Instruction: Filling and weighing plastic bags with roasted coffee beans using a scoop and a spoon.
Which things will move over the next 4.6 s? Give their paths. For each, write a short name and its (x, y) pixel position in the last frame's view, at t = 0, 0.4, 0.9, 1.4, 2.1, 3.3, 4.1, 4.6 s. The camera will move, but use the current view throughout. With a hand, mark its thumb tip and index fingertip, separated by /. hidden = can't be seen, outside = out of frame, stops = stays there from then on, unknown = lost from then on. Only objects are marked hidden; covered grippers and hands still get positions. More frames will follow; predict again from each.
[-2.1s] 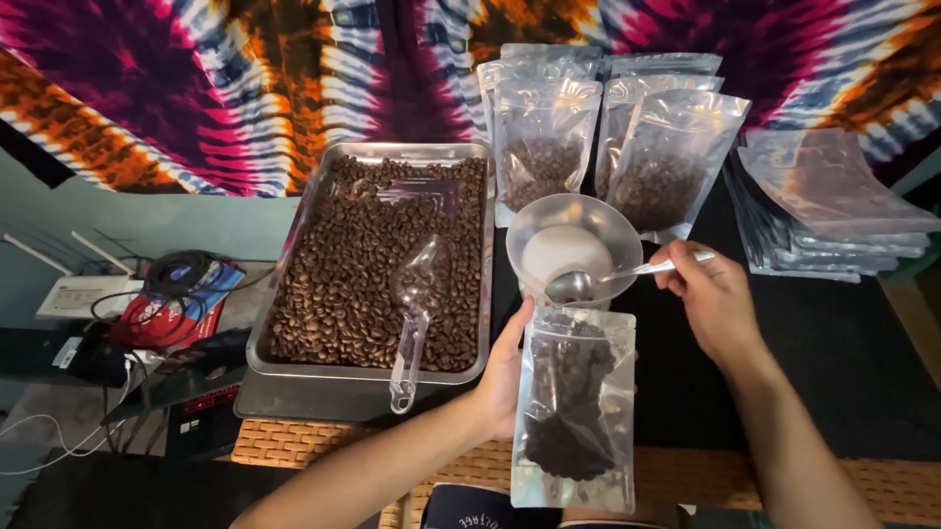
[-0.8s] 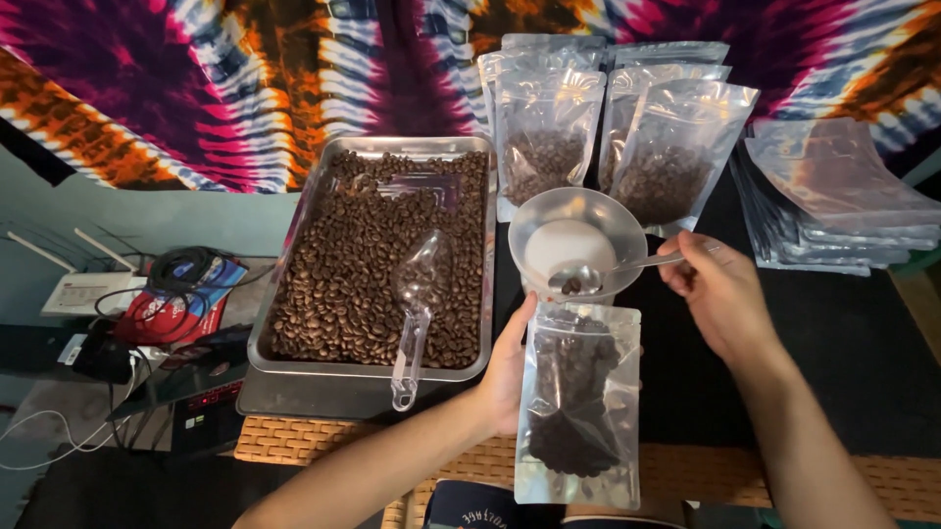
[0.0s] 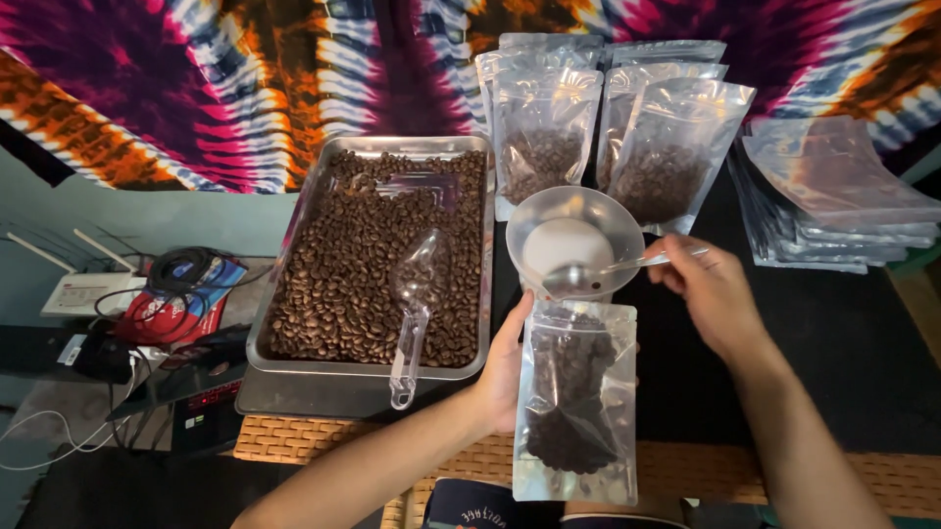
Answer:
metal spoon: (620, 266) (642, 269) (715, 247) (732, 313) hidden hidden hidden hidden
clear pouch of coffee beans: (576, 401) (576, 401) (577, 404) (579, 412) (671, 378) (722, 365) (710, 356) (706, 355)
left hand: (531, 294)/(602, 321) (534, 293)/(612, 317) (532, 293)/(595, 326) (531, 291)/(609, 327) (667, 294)/(623, 284) (732, 418)/(697, 366) (708, 396)/(694, 368) (679, 367)/(672, 369)
right hand: (667, 241)/(645, 258) (702, 239)/(680, 253) (816, 246)/(786, 255) (779, 330)/(761, 324) (705, 395)/(704, 370) (771, 378)/(738, 335) (743, 384)/(705, 349) (757, 384)/(712, 351)

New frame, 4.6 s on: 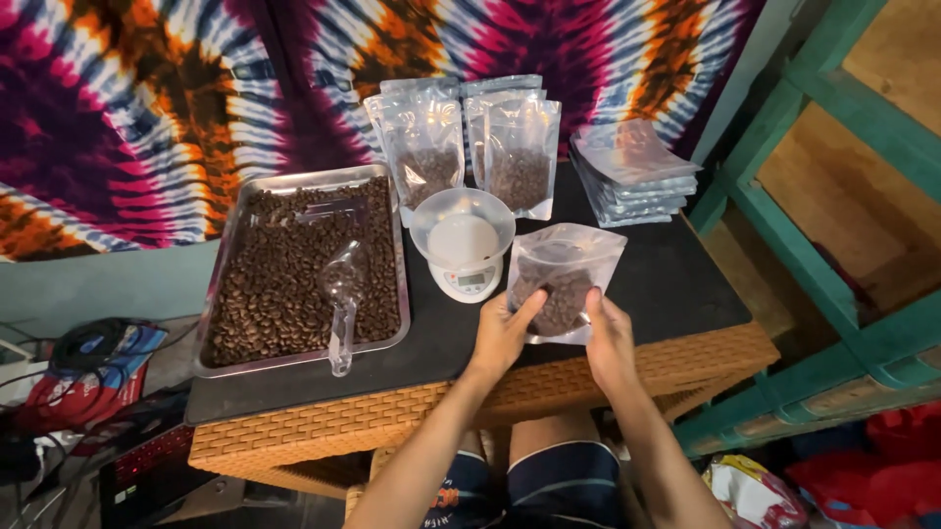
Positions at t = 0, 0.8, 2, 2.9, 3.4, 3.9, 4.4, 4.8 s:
clear pouch of coffee beans: (562, 282) (595, 217) (598, 179) (437, 153) (432, 165) stops
left hand: (545, 294)/(545, 300) (575, 233)/(553, 216) (484, 299)/(434, 272) (483, 313)/(437, 281) (489, 312)/(437, 285) (486, 313)/(430, 282) stops
right hand: (593, 290)/(567, 280) (572, 246)/(589, 236) (584, 217)/(595, 192) (448, 173)/(451, 161) (449, 183)/(456, 180) (450, 184)/(456, 183) (413, 194)/(426, 185) (417, 197)/(431, 187)

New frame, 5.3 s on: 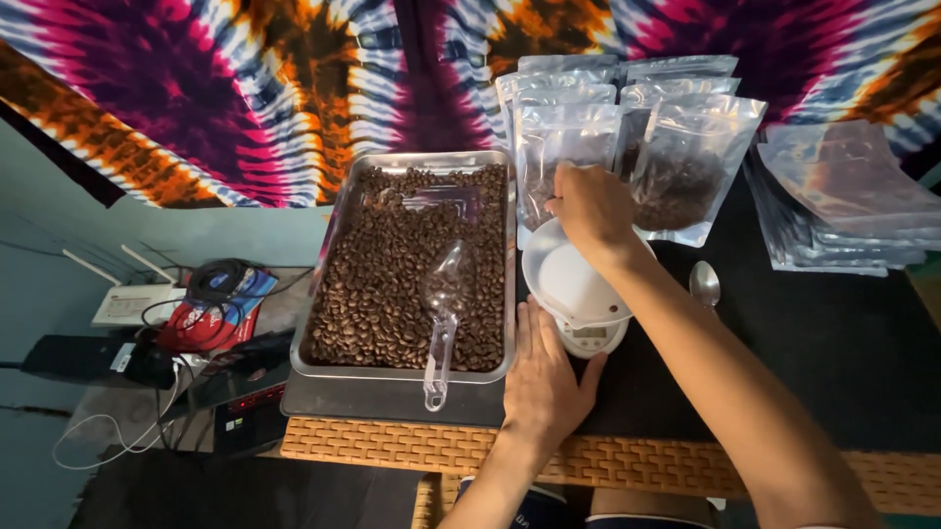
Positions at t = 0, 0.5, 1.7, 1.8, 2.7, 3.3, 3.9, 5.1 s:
clear plastic scoop: (444, 310) (444, 310) (444, 310) (444, 310) (444, 310) (500, 282) (514, 354) (477, 333)
left hand: (601, 356)/(539, 304) (606, 357)/(543, 303) (582, 374)/(547, 323) (576, 398)/(561, 359) (422, 236)/(430, 226) (425, 252)/(434, 239) (437, 263)/(449, 252) (399, 236)/(421, 225)
right hand: (545, 202)/(563, 199) (571, 190)/(592, 185) (639, 318)/(658, 278) (637, 321)/(658, 281) (438, 366)/(427, 342) (535, 328)/(567, 295) (518, 392)/(556, 352) (487, 394)/(472, 370)

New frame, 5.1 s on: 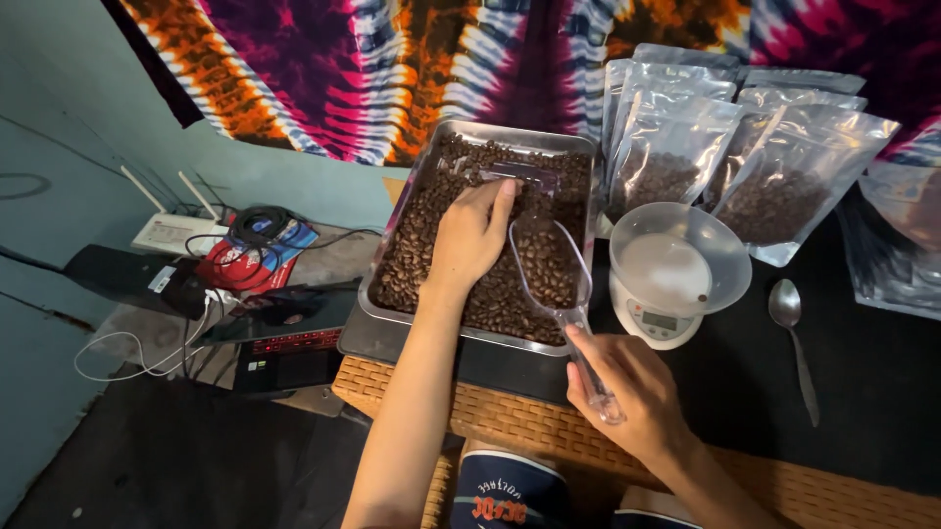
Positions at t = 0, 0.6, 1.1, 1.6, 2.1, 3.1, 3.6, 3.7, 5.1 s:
clear plastic scoop: (565, 301) (627, 268) (770, 227) (824, 238) (825, 240) (822, 239) (816, 245) (817, 245) (825, 249)
left hand: (511, 187)/(521, 186) (569, 235)/(570, 174) (713, 257)/(682, 183) (672, 230)/(661, 208) (663, 224)/(660, 217) stops
right hand: (574, 361)/(571, 330) (680, 342)/(680, 307) (811, 240)/(791, 197) (871, 246)/(842, 213) (878, 248)/(843, 216) (862, 245)/(836, 216) (863, 248)/(832, 220) (864, 249)/(834, 220) (878, 251)/(839, 225)

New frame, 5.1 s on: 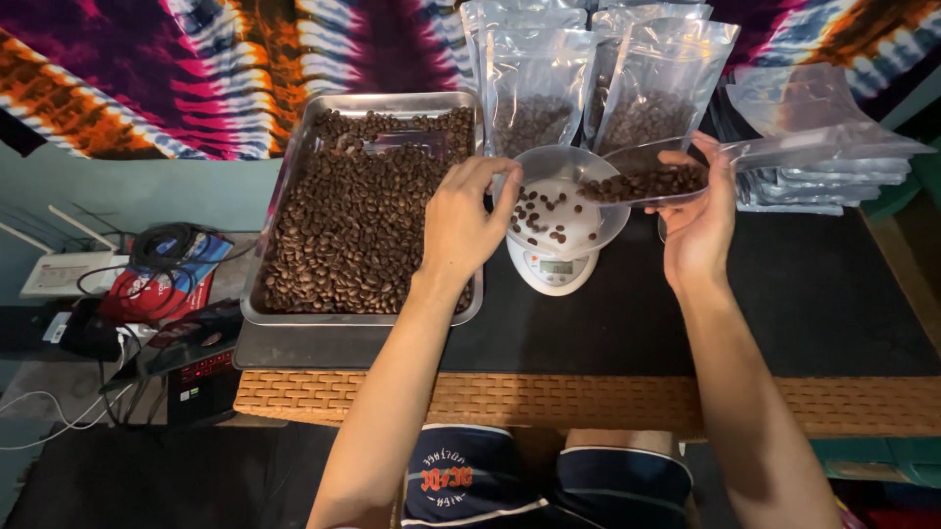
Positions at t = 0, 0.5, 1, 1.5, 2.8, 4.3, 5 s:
clear plastic scoop: (691, 166) (692, 169) (697, 167) (696, 171) (709, 171) (702, 162) (667, 165)
left hand: (516, 171)/(516, 166) (518, 172)/(515, 168) (518, 172)/(517, 168) (517, 171)/(516, 167) (518, 172)/(516, 169) (499, 161)/(498, 161) (500, 167)/(499, 162)
right hand: (730, 159)/(699, 140) (733, 160)/(700, 136) (733, 158)/(700, 138) (735, 162)/(699, 143) (764, 159)/(703, 141) (749, 156)/(720, 134) (688, 158)/(681, 136)

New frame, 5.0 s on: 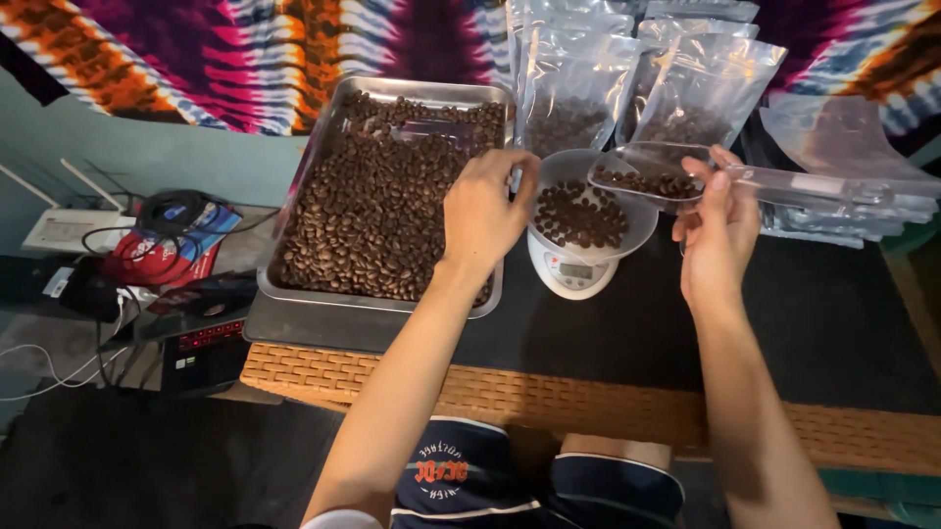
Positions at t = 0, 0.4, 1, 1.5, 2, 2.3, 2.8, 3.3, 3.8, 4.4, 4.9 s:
clear plastic scoop: (700, 179) (717, 179) (719, 179) (721, 178) (692, 182) (700, 184) (715, 187) (716, 183) (703, 179) (716, 178) (731, 179)
right hand: (724, 175)/(717, 152) (758, 172)/(740, 153) (746, 176)/(736, 156) (759, 173)/(741, 152) (728, 178)/(702, 155) (755, 180)/(710, 157) (766, 183)/(742, 147) (783, 184)/(739, 152) (747, 182)/(725, 151) (763, 177)/(735, 149) (780, 179)/(755, 151)

